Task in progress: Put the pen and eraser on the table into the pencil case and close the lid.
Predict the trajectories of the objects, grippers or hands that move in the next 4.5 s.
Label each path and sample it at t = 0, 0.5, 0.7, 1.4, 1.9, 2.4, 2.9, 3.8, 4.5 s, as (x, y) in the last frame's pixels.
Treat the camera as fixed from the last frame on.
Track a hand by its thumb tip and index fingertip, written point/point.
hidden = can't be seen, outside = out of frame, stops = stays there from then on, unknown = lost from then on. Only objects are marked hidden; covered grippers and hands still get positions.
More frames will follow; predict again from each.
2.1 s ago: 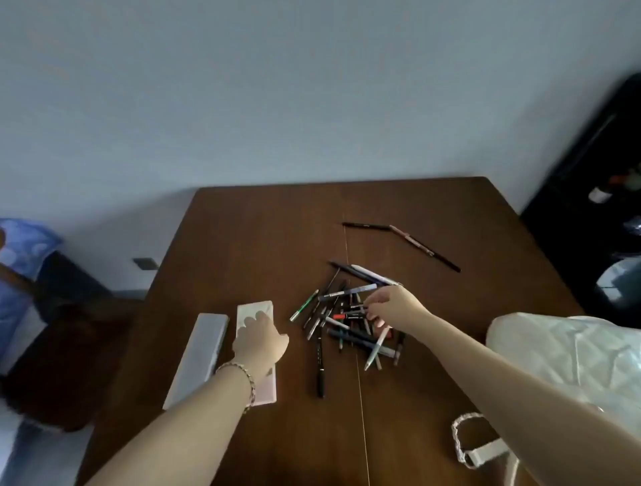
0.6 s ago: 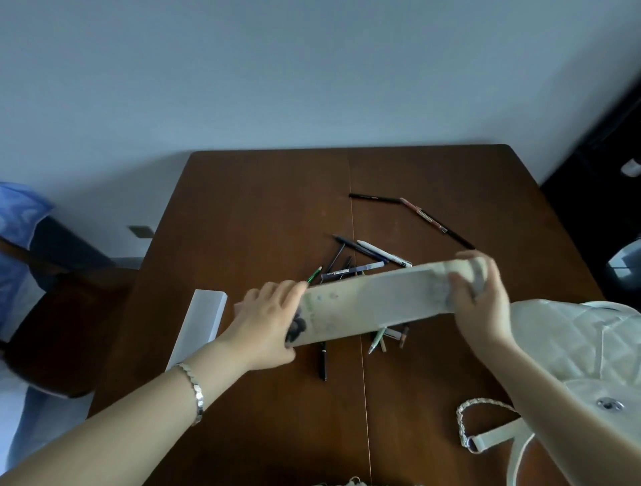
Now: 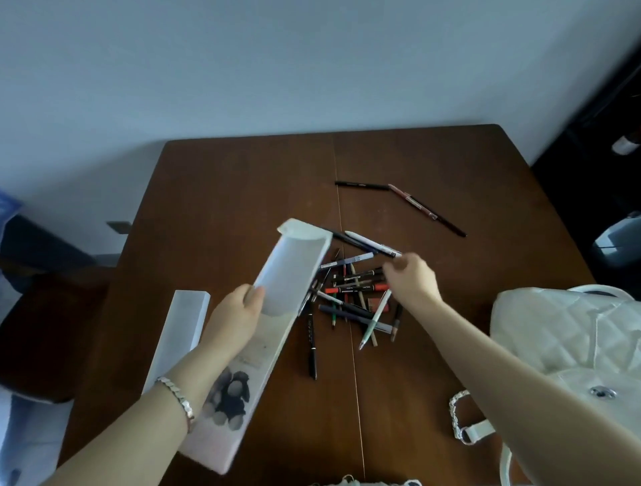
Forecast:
pencil case with bear picture: (258, 346) (273, 332) (267, 335) (258, 364) (268, 373) (285, 380) (308, 385) (247, 347) (257, 346)
white pen with green tip: (375, 320) (376, 277) (357, 307) (363, 315) (379, 294) (399, 301) (337, 345) (250, 287) (267, 285)
black pen with translucent cap: (356, 318) (356, 318) (346, 309) (373, 306) (406, 302) (400, 280) (334, 335) (242, 285) (260, 280)
black marker pen: (311, 348) (311, 348) (311, 348) (311, 348) (311, 348) hidden hidden (311, 328) (353, 285)
left hand: (263, 280)/(265, 293) (273, 273)/(275, 287) (264, 277)/(263, 285) (256, 302)/(257, 315) (268, 309)/(269, 325) (288, 317)/(287, 328) (310, 318)/(313, 336) (232, 288)/(238, 300) (251, 287)/(255, 300)
right hand: (386, 259)/(393, 256) (379, 289)/(375, 281) (362, 320)/(367, 315) (370, 318)/(371, 304) (370, 299)/(378, 298) (371, 256)/(369, 290) (340, 302)/(356, 269) (310, 344)/(315, 325) (357, 293)/(360, 290)

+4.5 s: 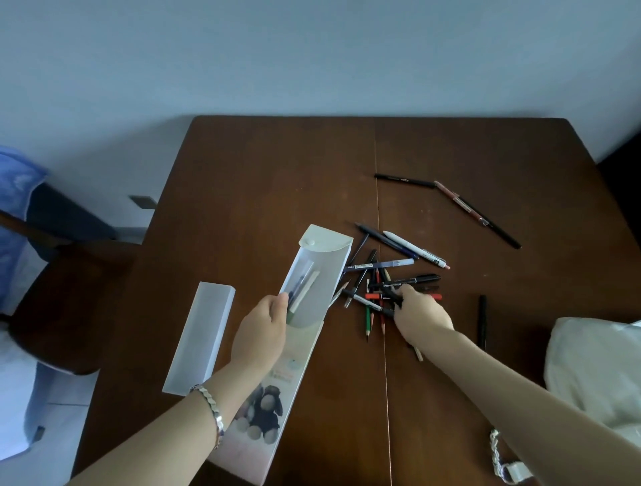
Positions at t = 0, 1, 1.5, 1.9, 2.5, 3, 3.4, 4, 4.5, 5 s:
pencil case with bear picture: (286, 356) (324, 370) (338, 374) (325, 358) (307, 331) (306, 340) (326, 372) (333, 389) (341, 380) (352, 383)
white pen with green tip: (303, 293) (348, 311) (337, 301) (329, 294) (318, 285) (321, 288) (347, 313) hidden hidden hidden
black pen with translucent cap: (297, 288) (342, 306) hidden hidden hidden hidden hidden hidden hidden hidden
black marker pen: (393, 295) (423, 269) (373, 328) (358, 306) (340, 279) (344, 286) (366, 315) (377, 329) (388, 321) hidden
gray pen with black cap: (373, 305) (395, 273) (362, 330) (349, 294) (334, 278) (334, 286) (359, 315) (370, 333) (381, 325) hidden
red-capped marker: (401, 296) (401, 296) (401, 296) (401, 296) (398, 273) (409, 257) (464, 326) (503, 357) (514, 324) (461, 339)
black marker: (411, 281) (411, 281) (411, 281) (411, 281) (412, 271) (413, 263) (456, 330) (470, 325) (468, 298) (426, 306)
left hand: (283, 290)/(286, 304) (324, 305)/(326, 324) (339, 306)/(341, 320) (319, 287)/(325, 303) (299, 271)/(304, 286) (300, 276)/(304, 296) (325, 301)/(329, 322) (335, 316)/(335, 349) (345, 307)/(344, 335) (360, 315)/(360, 328)
right hand: (397, 305)/(399, 300) (427, 242)/(428, 224) (371, 294)/(365, 286) (366, 290)/(361, 275) (414, 288)/(405, 272) (409, 273)/(417, 272) (434, 332)/(411, 288) (448, 310)/(449, 331) (445, 288)/(428, 305) (403, 298)/(394, 312)

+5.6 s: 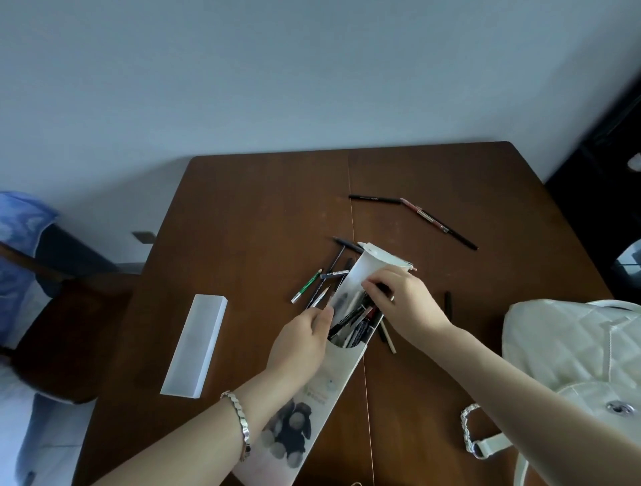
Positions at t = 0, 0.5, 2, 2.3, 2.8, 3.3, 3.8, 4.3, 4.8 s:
pencil case with bear picture: (324, 369) (327, 367) (312, 243) (306, 251) (325, 313) (324, 353) (310, 376) (313, 389) (320, 384)
red-capped marker: (363, 323) hidden (331, 203) (325, 210) (360, 269) hidden hidden hidden hidden
black marker: (351, 317) (350, 307) (326, 200) (320, 206) hidden hidden hidden hidden hidden
slim black pen: (375, 198) (375, 198) (364, 208) (387, 209) (383, 244) (358, 290) (341, 324) hidden hidden
clear red pen: (425, 214) (425, 214) (365, 208) (381, 204) (405, 247) (374, 310) (352, 330) (352, 346) hidden
left hand: (330, 305)/(335, 321) (332, 305)/(334, 328) (301, 207)/(307, 220) (296, 212)/(303, 230) (324, 262)/(325, 290) (318, 294)/(325, 317) (309, 315)/(312, 346) (319, 325)/(321, 340) (335, 324)/(321, 324)
right hand: (366, 283)/(361, 285) (366, 294)/(356, 277) (373, 210)/(372, 206) (382, 216)/(382, 205) (383, 264)/(370, 249) (351, 287)/(340, 313) (378, 315)/(345, 315) (356, 316)/(339, 292) (359, 312)/(348, 288)

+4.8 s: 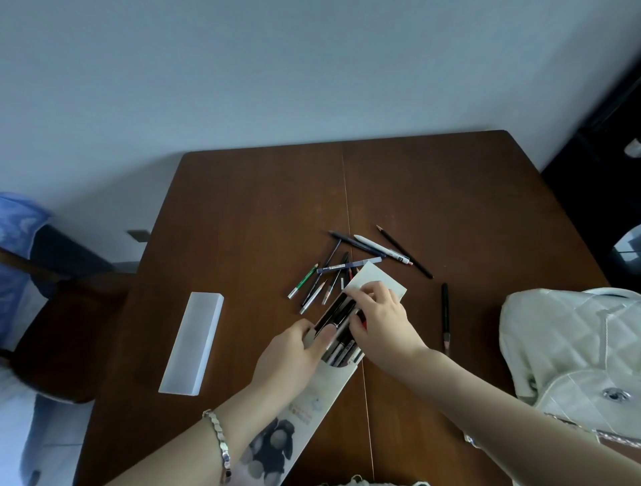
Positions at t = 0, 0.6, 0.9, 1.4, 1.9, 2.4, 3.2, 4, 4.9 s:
pencil case with bear picture: (317, 379) (291, 317) (289, 294) (276, 291) (296, 325) (317, 382) (330, 389) (279, 341) (305, 349)
red-capped marker: hidden (316, 262) (312, 244) (297, 245) (327, 276) (363, 338) hidden hidden hidden
black marker: hidden (308, 265) (305, 247) (289, 249) (319, 280) hidden hidden hidden hidden
white pen with pink clicker: (384, 250) (376, 246) (371, 247) (351, 239) (408, 247) (407, 299) (367, 345) (300, 301) (333, 306)
dark blue pen: (357, 243) (357, 243) (359, 245) (351, 240) (394, 236) (398, 291) (360, 337) (292, 295) (325, 300)
pale blue labeled pen: (350, 265) (350, 265) (350, 265) (350, 265) (350, 265) (350, 265) (350, 265) (354, 265) (367, 277)
left hand: (330, 319)/(317, 319) (281, 260)/(288, 283) (280, 244)/(287, 267) (264, 246)/(271, 269) (293, 272)/(299, 295) (324, 321)/(324, 345) (337, 323)/(338, 339) (270, 289)/(275, 301) (301, 293)/(307, 313)
right hand: (354, 306)/(343, 283) (400, 252)/(386, 243) (391, 251)/(381, 239) (356, 241)/(350, 219) (383, 237)/(368, 252) (389, 286)/(377, 303) (378, 313)/(379, 303) (373, 266)/(361, 253) (381, 240)/(368, 254)

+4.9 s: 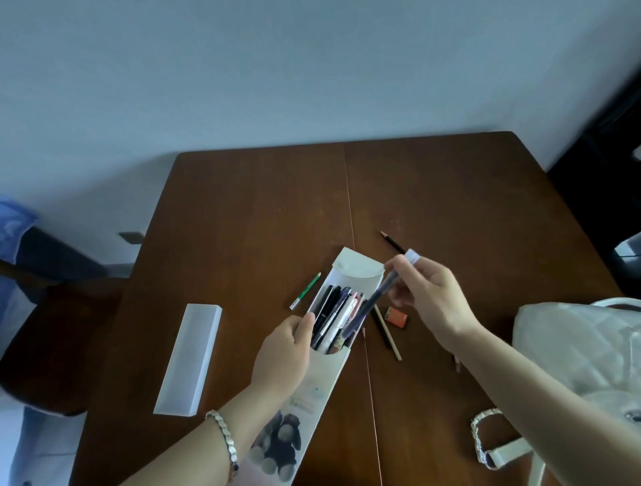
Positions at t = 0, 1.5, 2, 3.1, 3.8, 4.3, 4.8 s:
pencil case with bear picture: (311, 371) (318, 395) (292, 373) (332, 386) (336, 410) (343, 402) (343, 422)
orange eraser: (397, 317) hidden (394, 311) (389, 297) (398, 321) hidden hidden
white pen with pink clicker: (340, 321) (349, 346) (316, 322) (364, 348) (371, 373) hidden hidden
pale blue labeled pen: (379, 295) (343, 340) (307, 317) (355, 344) (365, 364) hidden hidden
left hand: (306, 310)/(312, 331) (315, 328)/(315, 331) (285, 311)/(283, 317) (330, 330)/(332, 337) (331, 341)/(330, 366) (347, 298)/(347, 325) (380, 340)/(355, 312)
right hand: (394, 256)/(381, 271) (392, 338)/(365, 298) (386, 308)/(393, 296) (381, 292)/(379, 271) (416, 317)/(406, 290) (396, 332)/(381, 326) (396, 332)/(381, 342)

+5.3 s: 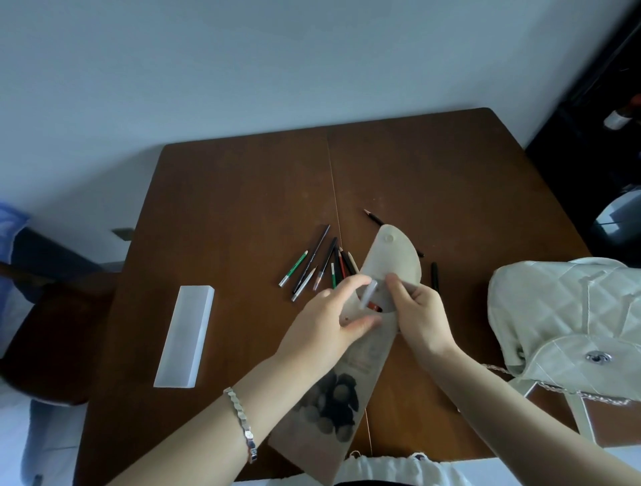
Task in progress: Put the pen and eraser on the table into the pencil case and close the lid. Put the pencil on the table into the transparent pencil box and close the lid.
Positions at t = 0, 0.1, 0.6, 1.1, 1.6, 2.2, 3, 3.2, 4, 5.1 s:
pencil case with bear picture: (349, 366) (347, 366) (349, 365) (348, 366) (361, 322) (349, 305) (346, 328) (351, 330) (348, 336) (246, 322)
orange eraser: hidden hidden (374, 303) (371, 301) (389, 277) hidden hidden hidden hidden hidden
left hand: (378, 312)/(373, 268) (376, 324)/(371, 272) (355, 303)/(358, 286) (359, 308)/(371, 288) (362, 384)/(327, 296) (332, 350)/(296, 294) (306, 366)/(304, 299) (312, 361)/(313, 296) (307, 344)/(322, 306) (252, 309)/(216, 320)
right hand: (387, 270)/(369, 291) (391, 265)/(375, 283) (388, 263)/(374, 280) (385, 256)/(374, 272) (424, 251)/(407, 260) (388, 283)/(378, 275) (383, 331)/(381, 331) (389, 328)/(383, 331) (377, 341)/(377, 306) (356, 301)/(351, 293)

